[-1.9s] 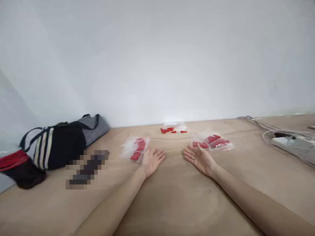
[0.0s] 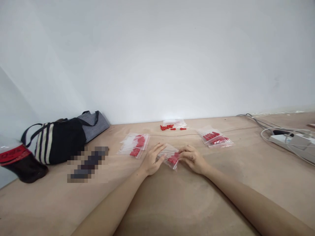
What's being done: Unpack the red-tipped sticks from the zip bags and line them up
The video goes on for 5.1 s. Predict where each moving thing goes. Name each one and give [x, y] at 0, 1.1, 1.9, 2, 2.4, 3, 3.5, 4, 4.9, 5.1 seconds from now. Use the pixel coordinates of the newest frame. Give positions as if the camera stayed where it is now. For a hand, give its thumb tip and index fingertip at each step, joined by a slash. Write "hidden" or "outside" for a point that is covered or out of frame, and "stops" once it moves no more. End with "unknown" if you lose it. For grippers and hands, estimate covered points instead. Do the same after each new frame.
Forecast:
clear zip bag: [169, 157] [165, 156] [167, 155] [167, 156] [166, 160] [163, 163] stops
left hand: [165, 154]/[167, 146] [172, 162]/[169, 152] [169, 151]/[174, 146] [170, 150]/[178, 147] [171, 152]/[174, 155] [173, 155]/[175, 158] [174, 158]/[174, 161] [172, 156]/[174, 162] [174, 159]/[176, 162] [174, 159]/[175, 164]
right hand: [180, 157]/[176, 161] [173, 156]/[175, 153] [177, 156]/[180, 147] [177, 157]/[179, 147] [176, 157]/[176, 152] [176, 159]/[174, 161] [177, 161]/[177, 165] [177, 162]/[180, 166] stops

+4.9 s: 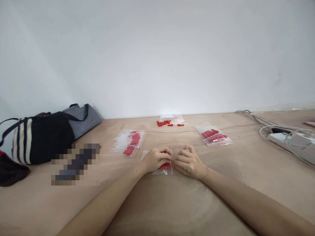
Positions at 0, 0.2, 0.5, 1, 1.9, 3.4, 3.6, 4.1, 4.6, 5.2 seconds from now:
bunch of red-tipped sticks: hidden hidden hidden hidden hidden hidden hidden hidden [168, 165] [187, 154]
left hand: [171, 159]/[173, 162] [171, 159]/[172, 164] [170, 159]/[172, 164] [170, 160]/[171, 166] [170, 158]/[173, 160] [164, 172]/[165, 154] [164, 172]/[165, 154] [164, 173]/[164, 153] [164, 173]/[165, 154] [159, 170]/[160, 153]
right hand: [174, 162]/[176, 166] [174, 162]/[176, 167] [175, 162]/[176, 166] [173, 165]/[175, 168] [176, 158]/[173, 160] [172, 170]/[170, 160] [171, 173]/[170, 164] [171, 173]/[168, 161] [172, 171]/[171, 167] [186, 158]/[185, 151]

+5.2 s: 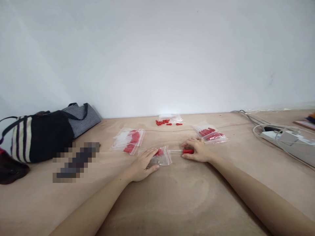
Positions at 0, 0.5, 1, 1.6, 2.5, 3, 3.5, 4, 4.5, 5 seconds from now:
clear zip bag: [159, 157] [159, 157] [160, 157] [159, 157] [164, 158] [164, 160] [168, 154] [171, 159] stops
bunch of red-tipped sticks: [185, 151] [190, 145] [187, 136] [189, 139] stops
single red-tipped stick: hidden hidden hidden hidden [164, 135] [164, 135] [164, 135] [164, 135] [160, 137] [174, 135]
bunch of red-tipped sticks: hidden hidden hidden hidden [165, 154] [167, 158] [176, 152] [200, 140] hidden hidden
left hand: [158, 167]/[159, 151] [158, 166]/[159, 151] [158, 166]/[158, 150] [158, 166]/[159, 150] [164, 163]/[165, 152] [160, 152]/[162, 144] [166, 142]/[164, 135] [163, 148]/[161, 139] [159, 139]/[160, 135] [173, 139]/[174, 141]
right hand: [183, 156]/[183, 149] [188, 147]/[186, 147] [187, 137]/[186, 136] [190, 142]/[186, 140] [169, 160]/[167, 153] [167, 161]/[168, 160] [175, 155]/[175, 154] [204, 139]/[203, 140] [187, 136]/[184, 136] [186, 142]/[184, 142]

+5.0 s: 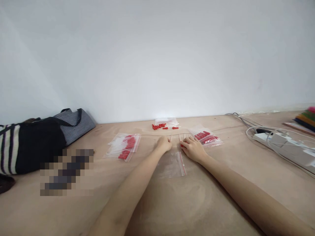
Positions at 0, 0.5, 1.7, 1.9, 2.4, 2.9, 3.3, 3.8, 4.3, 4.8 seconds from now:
clear zip bag: [170, 165] [171, 165] [145, 150] stops
clear zip bag: [119, 154] [119, 154] [121, 154] [149, 172] [159, 167] [160, 171] [158, 176] stops
single red-tipped stick: [170, 140] [178, 145] stops
left hand: [170, 144]/[171, 146] [169, 156]/[170, 155] [147, 155]/[150, 155] [170, 175]/[171, 178] [168, 178]/[168, 158] [167, 167]/[172, 160] [170, 162]/[173, 165] stops
right hand: [183, 147]/[181, 146] [190, 147]/[185, 146] [177, 160]/[174, 160] [176, 165]/[173, 163] [176, 170]/[172, 167] [176, 167]/[174, 169] [176, 166]/[178, 171] [175, 168]/[173, 170] [176, 167]/[179, 172] [176, 167]/[179, 172]

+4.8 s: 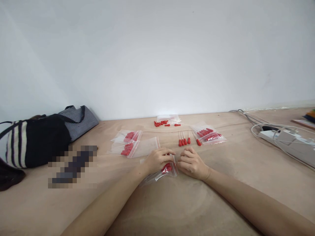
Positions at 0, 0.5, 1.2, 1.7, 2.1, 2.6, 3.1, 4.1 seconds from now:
clear zip bag: [160, 171] [160, 171] [160, 171] [160, 173] [159, 173] [160, 173] [159, 176] [166, 167]
left hand: [172, 160]/[174, 163] [172, 159]/[172, 164] [171, 160]/[173, 163] [170, 159]/[172, 163] [171, 160]/[174, 161] [172, 162]/[170, 167] [171, 157]/[170, 163] [166, 174]/[168, 156]
right hand: [177, 163]/[180, 168] [178, 164]/[179, 168] [175, 164]/[176, 168] [175, 163]/[176, 167] [175, 161]/[177, 166] [176, 162]/[180, 168] [176, 162]/[179, 167] [174, 175]/[174, 165]

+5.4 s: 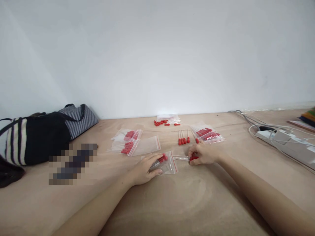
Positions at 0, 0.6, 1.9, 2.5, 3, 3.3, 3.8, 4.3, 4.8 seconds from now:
bunch of red-tipped sticks: [190, 157] [198, 143] [194, 141] [194, 141] [194, 141] [194, 141] [194, 141] [194, 141] hidden
bunch of red-tipped sticks: [162, 159] [162, 159] [162, 159] [162, 160] [164, 165] [166, 166] [184, 155] [194, 134] [188, 138]
left hand: [161, 171]/[164, 156] [161, 171]/[164, 156] [161, 172]/[162, 152] [161, 172]/[161, 153] [162, 175]/[164, 156] [162, 176]/[163, 157] [162, 176]/[163, 156] [162, 175]/[163, 155] [155, 170]/[152, 155]
right hand: [192, 164]/[192, 162] [192, 143]/[196, 145] [168, 163]/[163, 160] [168, 161]/[166, 159] [167, 169]/[167, 161] [168, 170]/[169, 163] [186, 158]/[189, 154] [194, 134]/[197, 135] [186, 142]/[185, 140]

